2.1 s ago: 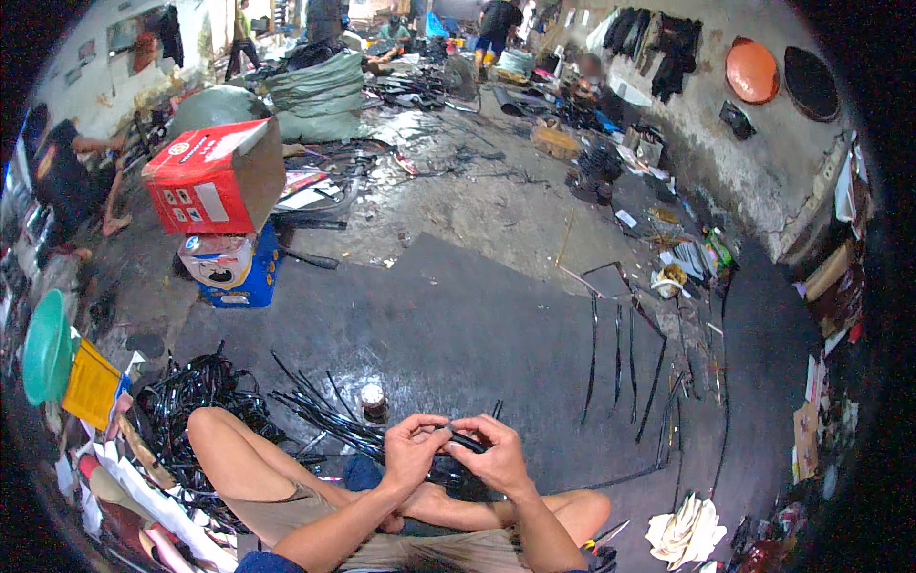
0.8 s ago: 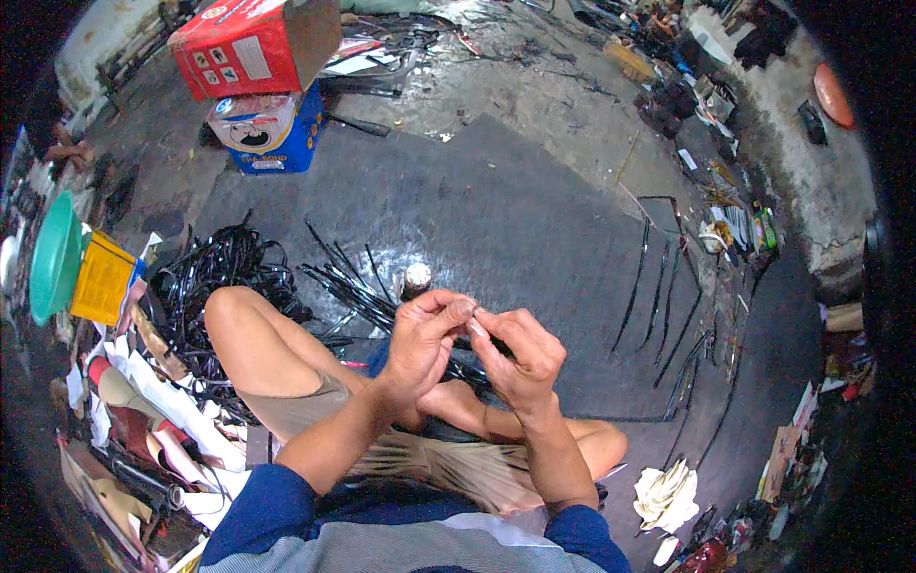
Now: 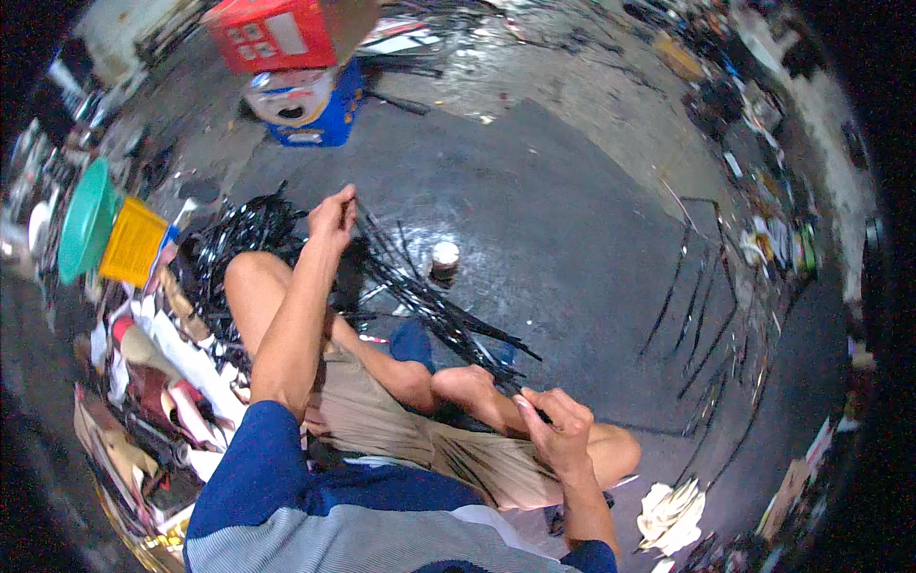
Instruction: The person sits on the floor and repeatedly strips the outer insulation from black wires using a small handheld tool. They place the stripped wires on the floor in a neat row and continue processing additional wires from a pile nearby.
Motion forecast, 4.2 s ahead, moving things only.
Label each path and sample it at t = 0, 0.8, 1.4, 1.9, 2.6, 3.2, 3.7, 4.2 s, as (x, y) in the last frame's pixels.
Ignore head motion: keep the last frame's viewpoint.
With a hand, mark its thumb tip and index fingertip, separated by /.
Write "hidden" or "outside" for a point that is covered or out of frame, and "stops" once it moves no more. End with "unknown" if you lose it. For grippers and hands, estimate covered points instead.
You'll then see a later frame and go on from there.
black strip: (668, 294) (678, 281) (605, 324) (545, 332) (537, 342) (539, 364) (439, 293) (459, 330)
left hand: (350, 186)/(349, 191) (346, 213)/(327, 210) (539, 368)/(559, 337) (513, 302)/(514, 291) (508, 309)/(513, 299) (499, 303)/(501, 300) (367, 194)/(373, 195) (361, 216)/(354, 223)
right hand: (521, 402)/(527, 393) (611, 342)/(626, 341) (543, 363)/(552, 367) (512, 332)/(528, 306) (514, 329)/(523, 312) (508, 334)/(515, 325) (511, 369)/(520, 361) (537, 420)/(540, 412)

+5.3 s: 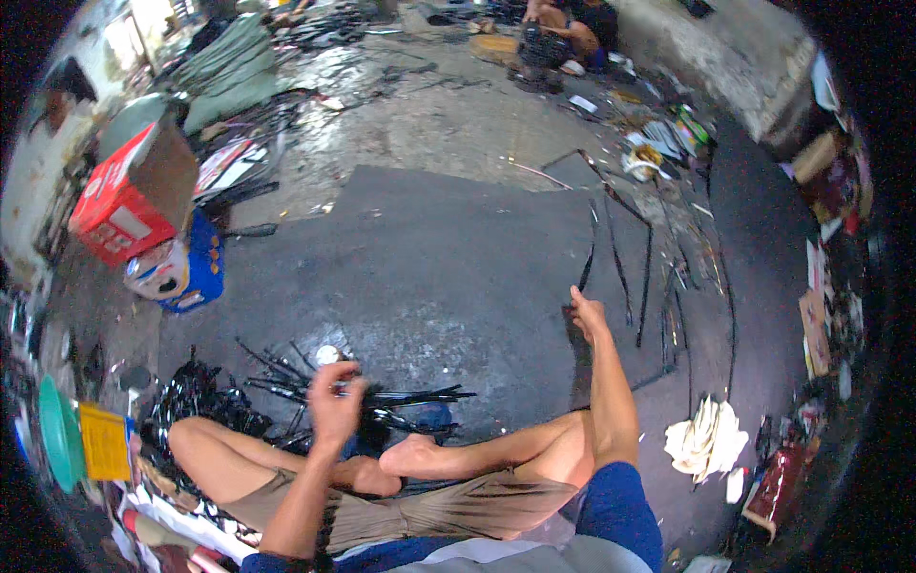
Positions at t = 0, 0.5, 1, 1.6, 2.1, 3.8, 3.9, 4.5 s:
black strip: (591, 251) (405, 393) (338, 436) (275, 464) (244, 407) hidden hidden hidden
black strip: (618, 261) (618, 261) (618, 261) (618, 261) (618, 261) (563, 268) (552, 277) (415, 400)
left hand: (361, 384)/(354, 367) (427, 400)/(428, 392) (373, 387)/(370, 384) (333, 386)/(336, 381) (219, 329)/(223, 326) (382, 376)/(379, 361) (406, 379)/(402, 361) (411, 381)/(410, 370)
right hand: (572, 286)/(573, 304) (455, 380)/(434, 388) (381, 409)/(381, 387) (351, 411)/(345, 401) (386, 438)/(382, 428) (567, 294)/(552, 311) (551, 299)/(532, 316) (415, 401)/(409, 366)

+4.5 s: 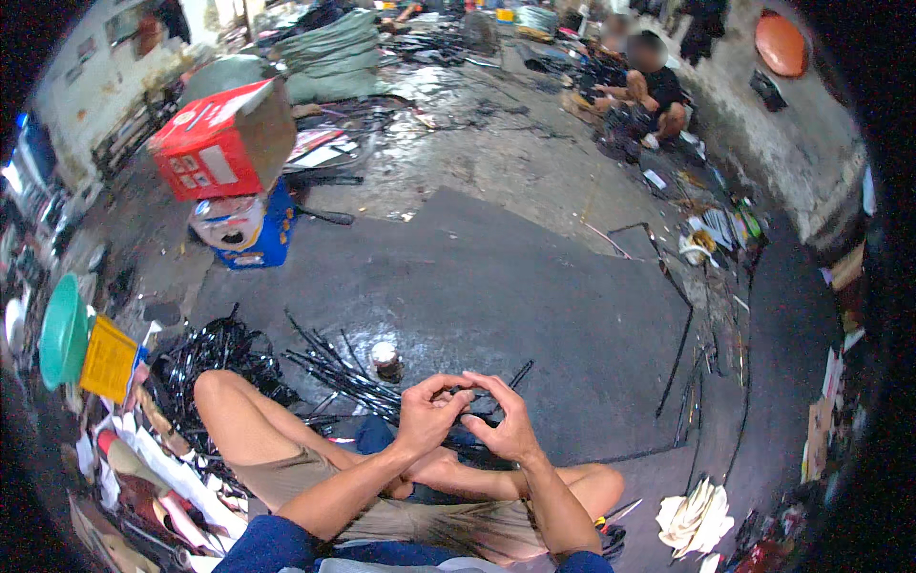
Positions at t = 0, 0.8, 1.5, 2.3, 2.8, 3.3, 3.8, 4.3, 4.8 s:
black strip: (494, 403) (416, 420) (329, 386) hidden hidden hidden hidden hidden hidden
black strip: (677, 364) (677, 364) (677, 364) (677, 364) (677, 360) (636, 359) (524, 395) (460, 411) (454, 412)
left hand: (470, 392)/(471, 383) (431, 384)/(437, 374) (290, 291)/(294, 288) (298, 339)/(296, 346) (298, 327)/(290, 310) (460, 388)/(460, 367) (504, 410)/(501, 398) (458, 388)/(455, 382) (435, 380)/(439, 376)
right hand: (467, 412)/(472, 378) (441, 395)/(443, 384) (460, 451)/(460, 440) (566, 435)/(569, 437) (654, 413)/(657, 427) (615, 384)/(629, 380) (512, 405)/(521, 385) (456, 410)/(461, 391) (446, 396)/(447, 387)

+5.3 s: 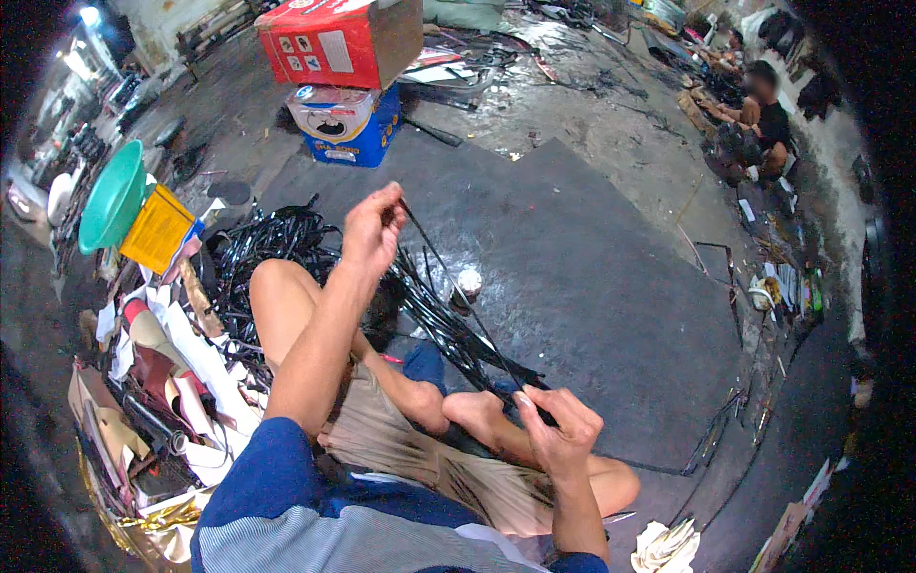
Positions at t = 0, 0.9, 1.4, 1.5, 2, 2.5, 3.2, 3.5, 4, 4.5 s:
black strip: (711, 428) (711, 428) (714, 444) (702, 430) (719, 439) (579, 362) (557, 351) (542, 357) (548, 347) (461, 302)
left hand: (392, 187)/(394, 192) (363, 240)/(352, 243) (367, 246)/(361, 233) (382, 250)/(376, 234) (450, 280)/(446, 262) (594, 365)/(586, 355) (565, 325)/(560, 314) (552, 315)/(545, 309) (523, 317)/(528, 309) (396, 211)/(398, 210)
right hand: (525, 398)/(532, 392) (645, 426)/(648, 430) (676, 463)/(690, 465) (681, 466)/(697, 468) (682, 453)/(688, 456) (602, 360)/(604, 360) (554, 336)/(569, 303) (539, 329)/(545, 313) (531, 326)/(534, 315) (510, 372)/(518, 364)

